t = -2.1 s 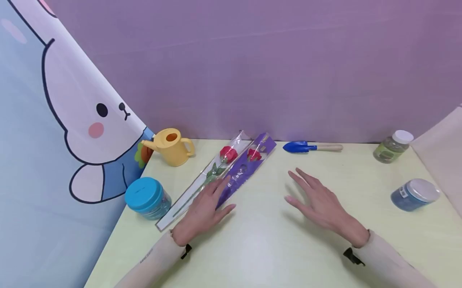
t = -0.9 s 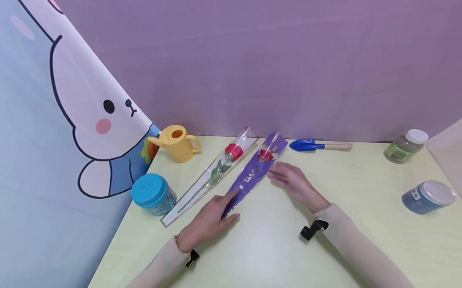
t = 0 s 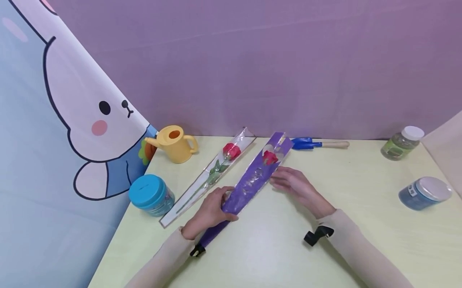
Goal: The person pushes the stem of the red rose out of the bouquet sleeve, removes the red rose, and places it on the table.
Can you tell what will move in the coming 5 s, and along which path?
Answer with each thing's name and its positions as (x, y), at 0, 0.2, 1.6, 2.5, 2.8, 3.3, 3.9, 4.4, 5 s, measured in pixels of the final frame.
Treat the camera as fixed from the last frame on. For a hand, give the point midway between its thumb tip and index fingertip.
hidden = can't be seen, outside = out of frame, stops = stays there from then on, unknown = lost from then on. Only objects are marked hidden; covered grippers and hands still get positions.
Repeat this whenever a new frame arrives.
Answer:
purple bouquet sleeve: (247, 186) (254, 186) (286, 176) (282, 176) (280, 181) (284, 178) (283, 175) (287, 177) (282, 179)
red rose with bare stem: (269, 158) (277, 159) (305, 136) (299, 137) (294, 137) (301, 132) (304, 130) (307, 135) (302, 135)
left hand: (235, 203) (240, 204) (268, 213) (266, 213) (269, 212) (273, 216) (270, 215) (269, 222) (268, 218)
right hand: (275, 172) (278, 172) (300, 155) (286, 165) (283, 171) (288, 167) (288, 161) (296, 154) (288, 164)

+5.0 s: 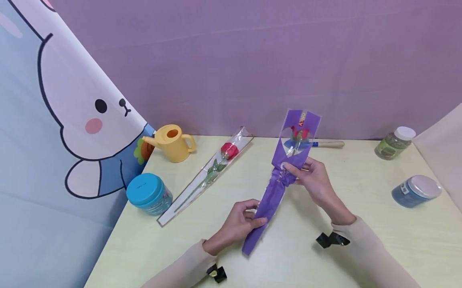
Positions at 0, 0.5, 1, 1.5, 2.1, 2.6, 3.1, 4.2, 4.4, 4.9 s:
purple bouquet sleeve: (280, 178) (289, 174) (287, 176) (287, 177) (287, 180) (285, 185) (282, 188) (284, 185) stops
red rose with bare stem: (300, 134) (317, 126) (312, 127) (308, 131) (308, 139) (305, 144) (304, 125) (320, 110) stops
left hand: (267, 216) (268, 219) (271, 207) (271, 211) (271, 217) (271, 217) (269, 212) (270, 222) (271, 222) (270, 190)
right hand: (286, 162) (298, 153) (295, 155) (304, 146) (305, 150) (299, 156) (288, 164) (300, 155) stops

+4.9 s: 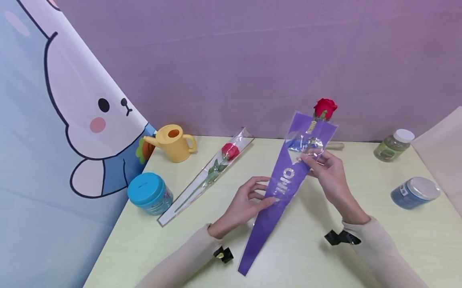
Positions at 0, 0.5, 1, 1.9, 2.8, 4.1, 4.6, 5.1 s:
purple bouquet sleeve: (284, 184) (281, 188) (280, 190) (279, 199) (277, 202) stops
red rose with bare stem: (325, 110) (319, 115) (316, 120) (322, 129) (316, 129) (328, 116) (336, 115) (332, 120)
left hand: (272, 191) (275, 191) (274, 193) (274, 200) (275, 202) (275, 207) (274, 203) (271, 202)

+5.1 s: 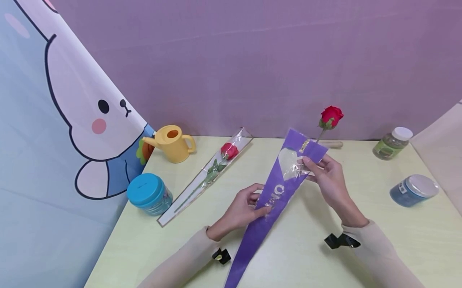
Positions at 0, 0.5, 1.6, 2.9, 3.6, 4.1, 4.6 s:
purple bouquet sleeve: (274, 198) (272, 201) (267, 207) (245, 209) (240, 203) stops
red rose with bare stem: (330, 119) (322, 123) (322, 137) (371, 138) (374, 178) (359, 201) (357, 206)
left hand: (270, 201) (268, 205) (263, 211) (241, 212) (238, 203) stops
right hand: (303, 156) (298, 162) (316, 151) (391, 125) (380, 151) (353, 177) (350, 183)

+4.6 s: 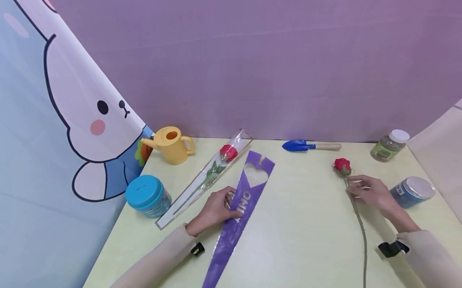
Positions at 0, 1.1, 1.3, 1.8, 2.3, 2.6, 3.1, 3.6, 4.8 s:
purple bouquet sleeve: (241, 206) (225, 251) stops
rose in clear white sleeve: (210, 175) (210, 175) (210, 175) (210, 175) (212, 173) (212, 177) (212, 184) (217, 187) (266, 167)
left hand: (239, 205) (233, 197) (222, 186) (203, 167) (192, 159) (195, 161) (201, 175) (208, 176) (246, 196)
right hand: (348, 185) (302, 172) (281, 171) (237, 172) (232, 168) (232, 167) (231, 171) (229, 171) (272, 155)

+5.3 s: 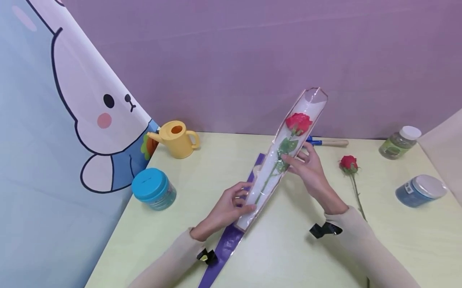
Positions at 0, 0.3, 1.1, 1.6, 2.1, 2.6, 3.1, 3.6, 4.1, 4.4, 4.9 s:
rose in clear white sleeve: (280, 159) (283, 164) (283, 167) (282, 169) (279, 170) (281, 167) (287, 164) (286, 166) stops
left hand: (254, 198) (255, 204) (256, 205) (256, 206) (257, 204) (257, 204) (259, 203) (260, 198) (262, 199) stops
right hand: (288, 149) (294, 146) (293, 148) (289, 152) (285, 153) (290, 150) (296, 145) (294, 147) (299, 145) stops

